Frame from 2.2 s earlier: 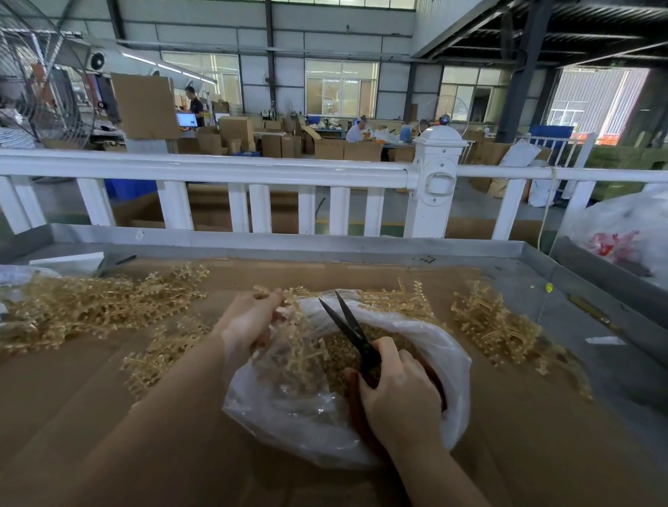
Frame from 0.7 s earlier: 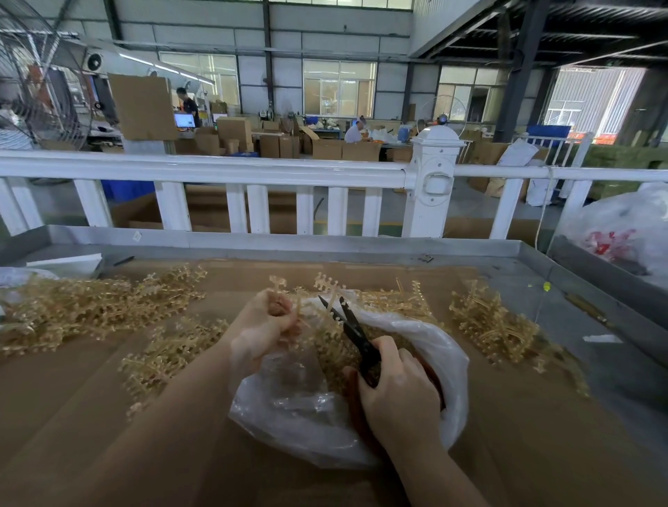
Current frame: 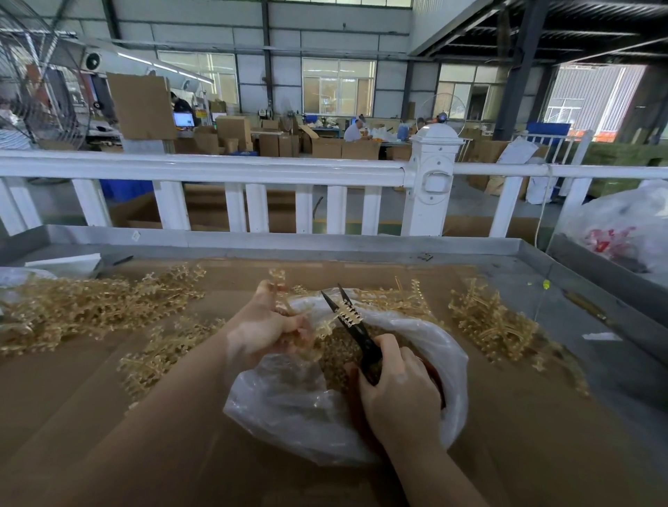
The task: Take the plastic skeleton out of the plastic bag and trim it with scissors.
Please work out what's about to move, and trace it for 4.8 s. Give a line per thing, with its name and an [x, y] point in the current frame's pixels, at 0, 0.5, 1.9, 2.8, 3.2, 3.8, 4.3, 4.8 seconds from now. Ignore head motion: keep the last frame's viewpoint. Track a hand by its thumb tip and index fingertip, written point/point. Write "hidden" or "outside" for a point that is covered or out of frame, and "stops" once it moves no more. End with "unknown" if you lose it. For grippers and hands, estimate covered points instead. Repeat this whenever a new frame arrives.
golden branched plastic skeleton: [311, 324] [310, 326] [333, 336] [264, 304] [276, 296] [339, 345] [329, 346] [334, 344]
left hand: [303, 320]/[295, 292] [307, 346]/[294, 300] [338, 321]/[337, 319] [260, 286]/[262, 308] [276, 276]/[294, 292] [328, 330]/[325, 324] [334, 338]/[331, 330] [339, 342]/[334, 332]

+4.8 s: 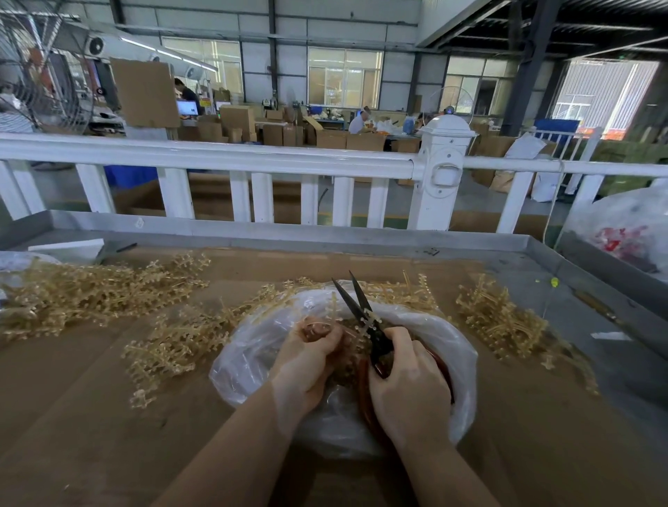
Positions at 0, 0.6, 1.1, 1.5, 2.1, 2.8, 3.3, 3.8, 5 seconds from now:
black scissors with red-brown handles: [381, 344] [381, 343] [372, 344] [364, 347] [366, 348] [363, 352] stops
golden branched plastic skeleton: [340, 337] [326, 333] [302, 307] [287, 292] [291, 298] [292, 300] [297, 319] [291, 320] [303, 324]
left hand: [346, 334]/[341, 324] [336, 321]/[341, 317] [317, 306]/[319, 307] [304, 291]/[305, 288] [313, 303]/[311, 300] [315, 303]/[313, 300] [323, 321]/[321, 315] [314, 321]/[312, 314] [327, 326]/[326, 316]
right hand: [368, 359]/[379, 336] [369, 360]/[379, 338] [350, 362]/[369, 341] [344, 369]/[360, 345] [339, 365]/[360, 342] [340, 367]/[360, 351] [332, 365]/[355, 347] stops

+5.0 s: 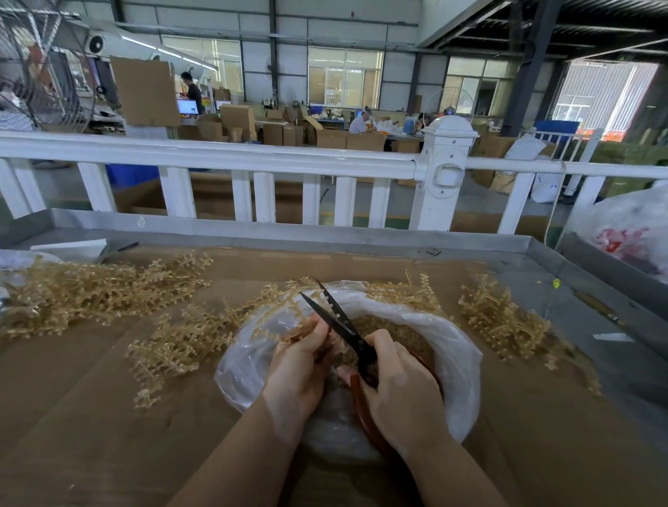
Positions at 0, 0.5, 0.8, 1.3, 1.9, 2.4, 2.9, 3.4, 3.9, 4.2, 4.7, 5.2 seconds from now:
left hand: [330, 326]/[329, 316] [327, 321]/[329, 316] [333, 326]/[332, 319] [325, 320]/[332, 320] [332, 331]/[341, 325] [318, 320]/[325, 318] [321, 324]/[321, 319] [318, 319]/[318, 316] [325, 325]/[328, 321] [325, 325]/[325, 320] [326, 326]/[328, 325] [323, 327]/[318, 318]
right hand: [338, 365]/[360, 351] [336, 368]/[360, 355] [337, 365]/[357, 352] [334, 367]/[358, 354] [334, 368]/[361, 352] [332, 378]/[358, 359] stops

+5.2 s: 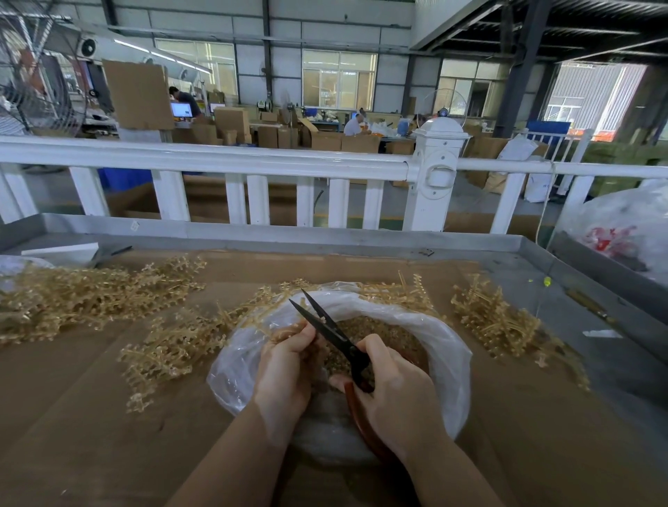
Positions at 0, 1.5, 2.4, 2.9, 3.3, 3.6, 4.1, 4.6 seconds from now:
black scissors with red-brown handles: [359, 360] [360, 356] [392, 312] [378, 330] [368, 338] [365, 338] [367, 337] [380, 312]
golden branched plastic skeleton: [301, 331] [300, 329] [343, 323] [330, 309] [330, 324] [330, 327] [330, 328] [342, 313]
left hand: [317, 328]/[311, 319] [317, 324]/[314, 321] [348, 326]/[360, 323] [330, 310]/[334, 311] [332, 319]/[334, 317] [330, 323]/[333, 321] [328, 320]/[331, 319] [342, 317]/[345, 313]
right hand: [327, 375]/[353, 360] [331, 371]/[356, 354] [373, 330]/[381, 306] [349, 326]/[361, 313] [342, 335]/[356, 317] [344, 341]/[360, 323] [343, 341]/[361, 321] [355, 327]/[365, 304]

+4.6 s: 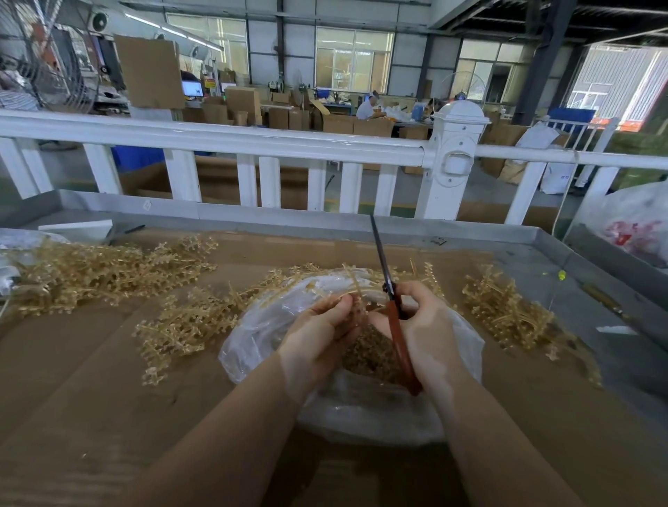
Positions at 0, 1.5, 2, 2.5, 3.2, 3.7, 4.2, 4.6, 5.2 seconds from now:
black scissors with red-brown handles: [394, 299] [395, 312] [375, 330] [371, 330] [374, 332] [375, 331] [378, 333] [386, 329] [373, 332]
golden branched plastic skeleton: [355, 298] [342, 295] [327, 290] [327, 293] [330, 297] [331, 300] [332, 300] [333, 298] [330, 304]
left hand: [354, 302]/[358, 298] [345, 298]/[337, 299] [326, 295]/[324, 291] [330, 305]/[329, 298] [335, 308]/[333, 303] [340, 311]/[335, 305] [343, 311]/[339, 308] [340, 312]/[338, 306] [333, 307]/[329, 303]
right hand: [367, 313]/[378, 290] [358, 309]/[376, 301] [341, 343]/[364, 327] [338, 349]/[362, 330] [343, 346]/[371, 332] [345, 345]/[373, 332] [347, 347]/[371, 330] [355, 333]/[377, 325] [346, 346]/[366, 327]

